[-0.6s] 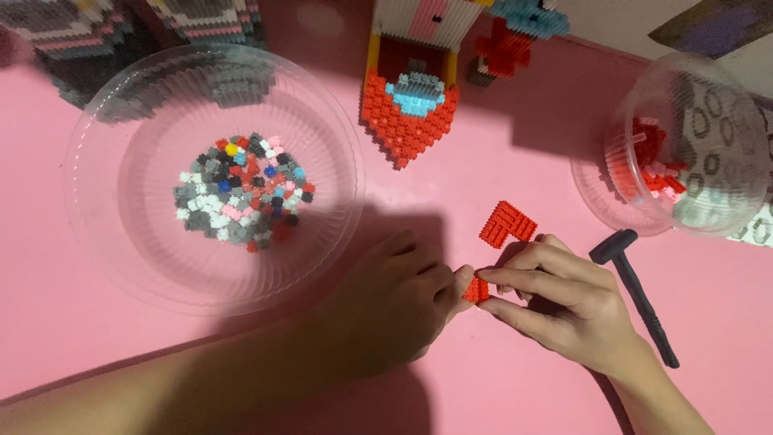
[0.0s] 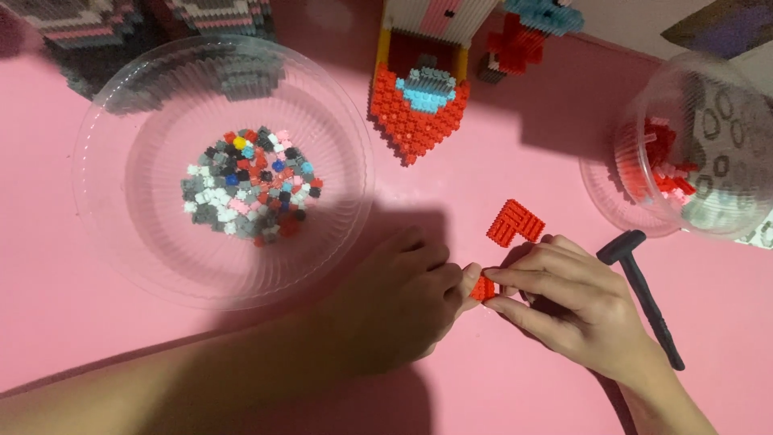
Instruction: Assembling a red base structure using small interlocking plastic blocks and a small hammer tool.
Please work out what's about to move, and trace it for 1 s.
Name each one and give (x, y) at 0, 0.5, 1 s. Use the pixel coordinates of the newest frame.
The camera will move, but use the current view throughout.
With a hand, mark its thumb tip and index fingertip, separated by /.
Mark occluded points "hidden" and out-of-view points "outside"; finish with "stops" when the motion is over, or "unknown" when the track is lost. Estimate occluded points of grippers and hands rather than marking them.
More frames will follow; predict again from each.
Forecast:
left hand: (451, 290)/(471, 268) (433, 294)/(427, 316) (425, 294)/(424, 318)

